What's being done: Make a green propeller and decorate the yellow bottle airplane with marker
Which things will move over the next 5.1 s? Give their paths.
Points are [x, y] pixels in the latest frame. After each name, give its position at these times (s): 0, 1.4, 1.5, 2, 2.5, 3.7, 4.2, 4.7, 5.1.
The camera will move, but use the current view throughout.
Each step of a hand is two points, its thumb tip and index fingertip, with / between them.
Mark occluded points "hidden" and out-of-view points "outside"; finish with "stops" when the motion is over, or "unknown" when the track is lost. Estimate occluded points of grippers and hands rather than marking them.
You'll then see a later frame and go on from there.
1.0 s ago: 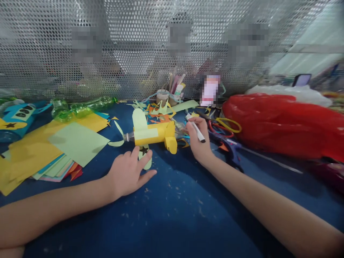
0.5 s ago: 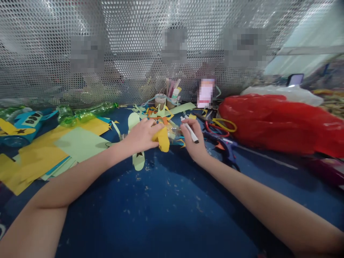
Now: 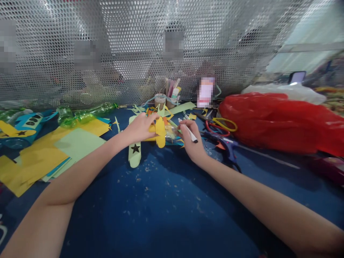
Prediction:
white marker with black end: [190, 133] [187, 133] [187, 133] [187, 134] [185, 134] [184, 141] [188, 139] [184, 143] [186, 141]
left hand: [157, 133]/[159, 120] [156, 131]/[158, 121] [156, 131]/[157, 122] [159, 132]/[160, 121] [162, 131]/[163, 118] [161, 130]/[168, 127] stops
right hand: [182, 126]/[180, 125] [178, 127]/[177, 126] [178, 127]/[177, 126] [177, 129]/[176, 126] [176, 130]/[175, 127] [172, 135]/[178, 137] [177, 133]/[183, 136] [172, 138]/[177, 140] [174, 135]/[179, 137]

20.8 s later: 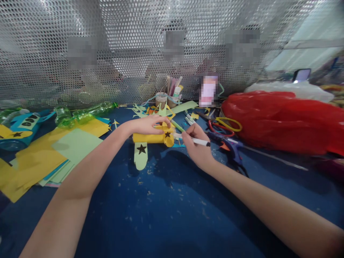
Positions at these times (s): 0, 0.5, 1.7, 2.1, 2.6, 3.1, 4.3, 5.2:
yellow bottle airplane: [153, 138] [153, 138] [150, 132] [151, 132] [155, 131] [167, 129] [167, 136] [167, 136]
white marker with black end: [195, 140] [195, 139] [191, 137] [184, 136] [195, 134] [202, 129] [174, 150] [176, 148]
left hand: [163, 132]/[169, 129] [164, 133]/[170, 128] [148, 110]/[147, 109] [133, 127]/[130, 123] [136, 131]/[138, 123] [148, 129]/[149, 122] [152, 150]/[150, 134] [152, 151]/[154, 139]
right hand: [182, 132]/[188, 138] [184, 131]/[189, 138] [181, 129]/[178, 130] [176, 133]/[176, 130] [184, 127]/[184, 126] [193, 120]/[191, 123] [168, 148]/[168, 146] [170, 143]/[175, 148]

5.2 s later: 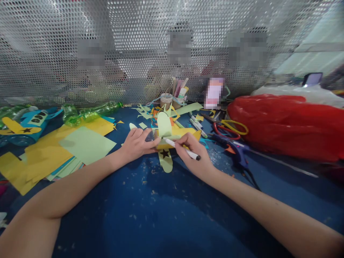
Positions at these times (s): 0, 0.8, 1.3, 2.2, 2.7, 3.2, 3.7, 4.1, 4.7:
white marker with black end: [182, 148] [181, 152] [186, 149] [183, 148] [192, 145] [188, 145] [188, 147] [192, 146] [193, 145]
right hand: [175, 144]/[180, 149] [174, 148]/[178, 151] [178, 144]/[183, 148] [176, 144]/[180, 147] [185, 139]/[189, 144] [181, 140]/[186, 144] [181, 141]/[186, 147] [186, 141]/[189, 145] [188, 140]/[191, 144]

